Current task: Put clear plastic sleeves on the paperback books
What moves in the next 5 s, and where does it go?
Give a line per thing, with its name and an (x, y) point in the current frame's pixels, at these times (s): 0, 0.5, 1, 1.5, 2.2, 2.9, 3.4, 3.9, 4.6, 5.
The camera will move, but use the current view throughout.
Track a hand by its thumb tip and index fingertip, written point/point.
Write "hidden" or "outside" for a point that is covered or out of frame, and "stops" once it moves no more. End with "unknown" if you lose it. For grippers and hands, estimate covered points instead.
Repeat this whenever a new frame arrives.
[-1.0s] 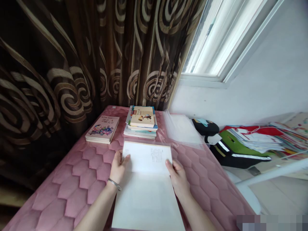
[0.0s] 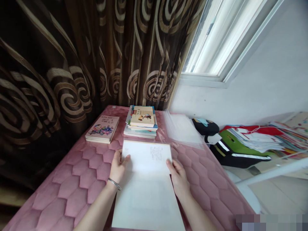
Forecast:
left hand: (130, 155)/(127, 152) (131, 155)/(126, 152) (130, 155)/(126, 152) (130, 155)/(126, 152) (130, 156)/(126, 152) (130, 156)/(126, 152) (129, 156)/(126, 149) (126, 154)/(123, 149) (141, 163)/(141, 151) (142, 164)/(141, 150)
right hand: (166, 160)/(168, 169) (166, 160)/(165, 167) (166, 160)/(162, 163) (166, 160)/(162, 163) (165, 161)/(162, 163) (165, 160)/(162, 163) (163, 158)/(162, 164) (160, 156)/(161, 161) (160, 158)/(162, 159) (138, 156)/(140, 147)

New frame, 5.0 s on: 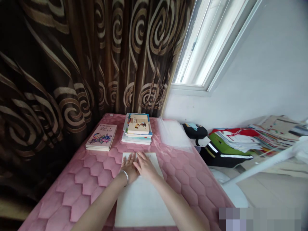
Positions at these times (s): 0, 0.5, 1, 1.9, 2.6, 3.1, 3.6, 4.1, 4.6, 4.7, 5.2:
left hand: (140, 169)/(139, 156) (140, 169)/(137, 156) (144, 161)/(140, 152) (132, 163)/(129, 152) (149, 159)/(146, 153) (132, 162)/(129, 153) (132, 162)/(130, 152) (138, 162)/(138, 153) (130, 161)/(128, 152) stops
right hand: (136, 162)/(138, 153) (144, 161)/(148, 153) (146, 161)/(148, 153) (133, 160)/(135, 154) (148, 162)/(147, 153) (145, 161)/(148, 153) (138, 160)/(141, 153) (146, 160)/(149, 152) (147, 160)/(149, 153) (147, 160)/(149, 153) (132, 161)/(134, 154)

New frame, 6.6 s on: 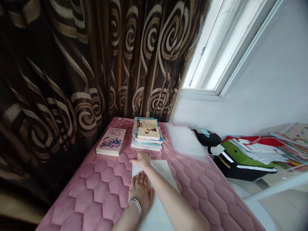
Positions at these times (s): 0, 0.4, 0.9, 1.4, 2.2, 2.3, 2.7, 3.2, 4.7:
left hand: (151, 188)/(146, 175) (152, 187)/(146, 177) (151, 189)/(146, 176) (152, 187)/(147, 176) (153, 187)/(147, 175) (153, 187)/(147, 175) (157, 187)/(149, 174) (176, 185)/(168, 173) unknown

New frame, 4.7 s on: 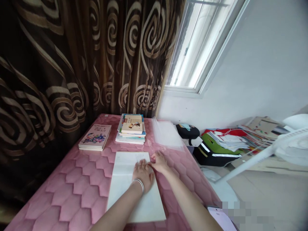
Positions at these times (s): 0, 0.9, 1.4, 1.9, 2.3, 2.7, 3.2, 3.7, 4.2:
cream paperback book with clear plastic sleeve: (134, 181) (135, 181) (134, 181) (135, 180) (134, 181) (135, 181) (133, 181) (133, 181) (135, 174)
right hand: (150, 162)/(152, 158) (149, 161)/(151, 158) (148, 151)/(150, 152) (149, 160)/(147, 155) (133, 157)/(132, 151) (137, 158)/(141, 153) (141, 213)/(136, 196) (132, 228)/(126, 219) (147, 195)/(143, 195)

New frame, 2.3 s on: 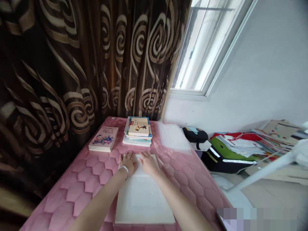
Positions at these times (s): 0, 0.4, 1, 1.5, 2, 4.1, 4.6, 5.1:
cream paperback book with clear plastic sleeve: (142, 182) (142, 182) (141, 182) (141, 182) (143, 174) (151, 179) stops
left hand: (135, 162)/(134, 153) (135, 162)/(134, 153) (136, 158)/(135, 154) (138, 151)/(136, 148) (128, 151)/(127, 150) (141, 161)/(139, 152) (153, 163)/(149, 153) (162, 175)/(157, 161)
right hand: (140, 158)/(140, 153) (145, 159)/(148, 155) (150, 214)/(145, 197) (142, 227)/(136, 218) (156, 197)/(152, 196) (132, 166)/(131, 153) unknown

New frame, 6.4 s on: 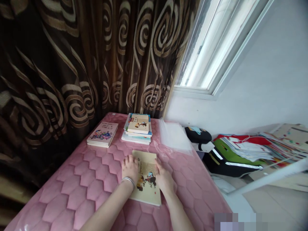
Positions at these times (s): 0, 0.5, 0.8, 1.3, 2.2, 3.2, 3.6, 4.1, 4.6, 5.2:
left hand: (135, 166)/(138, 158) (148, 160)/(145, 151) (138, 155)/(136, 147) (146, 186)/(146, 170) (135, 184)/(136, 170) (135, 185)/(126, 170) (130, 183)/(127, 170) (129, 183)/(126, 170) (131, 183)/(131, 169) (137, 171)/(136, 160)
right hand: (158, 166)/(156, 160) (157, 167)/(155, 160) (157, 167)/(156, 160) (156, 167)/(156, 159) (144, 157)/(150, 151) (129, 156)/(134, 147) (129, 155)/(133, 147) (138, 170)/(143, 160) (154, 188)/(156, 174) (153, 188)/(154, 174)

